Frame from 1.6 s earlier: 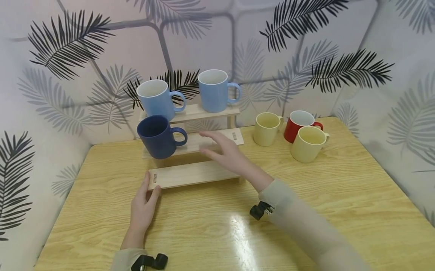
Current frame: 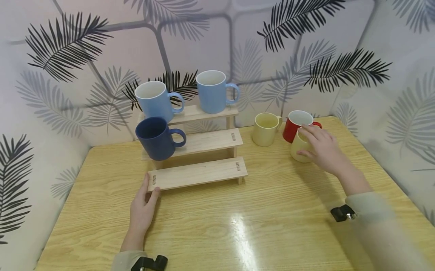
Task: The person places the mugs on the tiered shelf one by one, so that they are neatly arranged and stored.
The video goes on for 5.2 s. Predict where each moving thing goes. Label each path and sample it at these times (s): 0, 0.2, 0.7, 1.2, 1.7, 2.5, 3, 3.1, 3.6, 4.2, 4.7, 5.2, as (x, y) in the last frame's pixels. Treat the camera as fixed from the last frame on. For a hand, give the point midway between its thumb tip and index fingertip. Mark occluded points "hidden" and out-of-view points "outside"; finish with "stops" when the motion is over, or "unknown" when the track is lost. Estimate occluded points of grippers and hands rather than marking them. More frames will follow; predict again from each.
pale yellow mug: (301, 148) (301, 148) (301, 148) (307, 144) (303, 144) (299, 145) (294, 158) (292, 159) (284, 160) (279, 150) (257, 143) (228, 140)
right hand: (293, 141) (300, 138) (311, 133) (310, 136) (309, 141) (307, 146) (303, 160) (301, 161) (293, 161) (289, 155) (271, 150) (244, 143)

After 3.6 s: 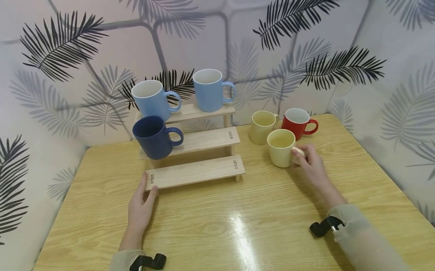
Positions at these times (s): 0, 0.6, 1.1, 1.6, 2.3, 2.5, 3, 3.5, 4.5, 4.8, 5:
pale yellow mug: (281, 148) (277, 139) (257, 134) (229, 132) (210, 127) (209, 126) (211, 126) stops
right hand: (289, 150) (285, 144) (269, 140) (243, 135) (225, 127) (225, 123) (227, 121) (230, 122) (246, 124) (254, 129) (261, 127)

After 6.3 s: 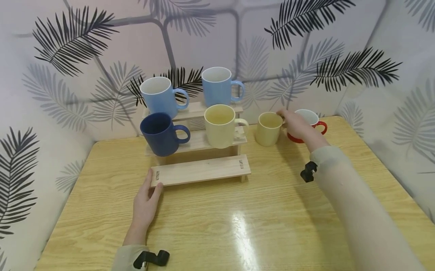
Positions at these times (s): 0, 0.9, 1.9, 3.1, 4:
pale yellow mug: (268, 129) (268, 135) (268, 135) (267, 145) (254, 156)
right hand: (276, 121) (277, 133) (278, 136) (276, 142) (270, 156)

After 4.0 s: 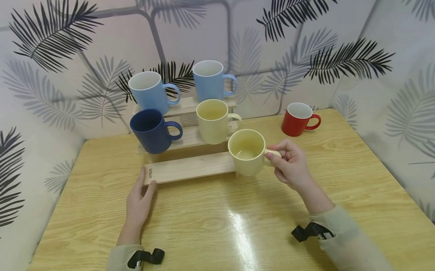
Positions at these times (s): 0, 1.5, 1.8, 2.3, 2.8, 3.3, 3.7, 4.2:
pale yellow mug: (247, 152) (164, 165) stops
right hand: (264, 152) (185, 158) (181, 158) (183, 158) (183, 159) (193, 161) (213, 163) (248, 154)

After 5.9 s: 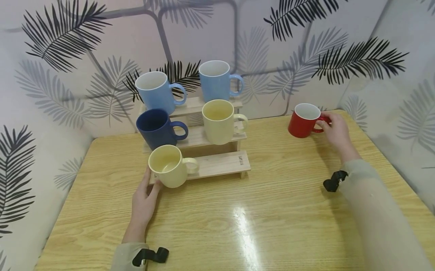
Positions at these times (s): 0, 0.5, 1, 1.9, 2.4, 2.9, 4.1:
red mug with white interior: (304, 120) (304, 122) (303, 122) (290, 137) (278, 145) (251, 155) (223, 160)
right hand: (311, 118) (311, 123) (310, 124) (298, 137) (290, 146) (266, 154) (240, 157)

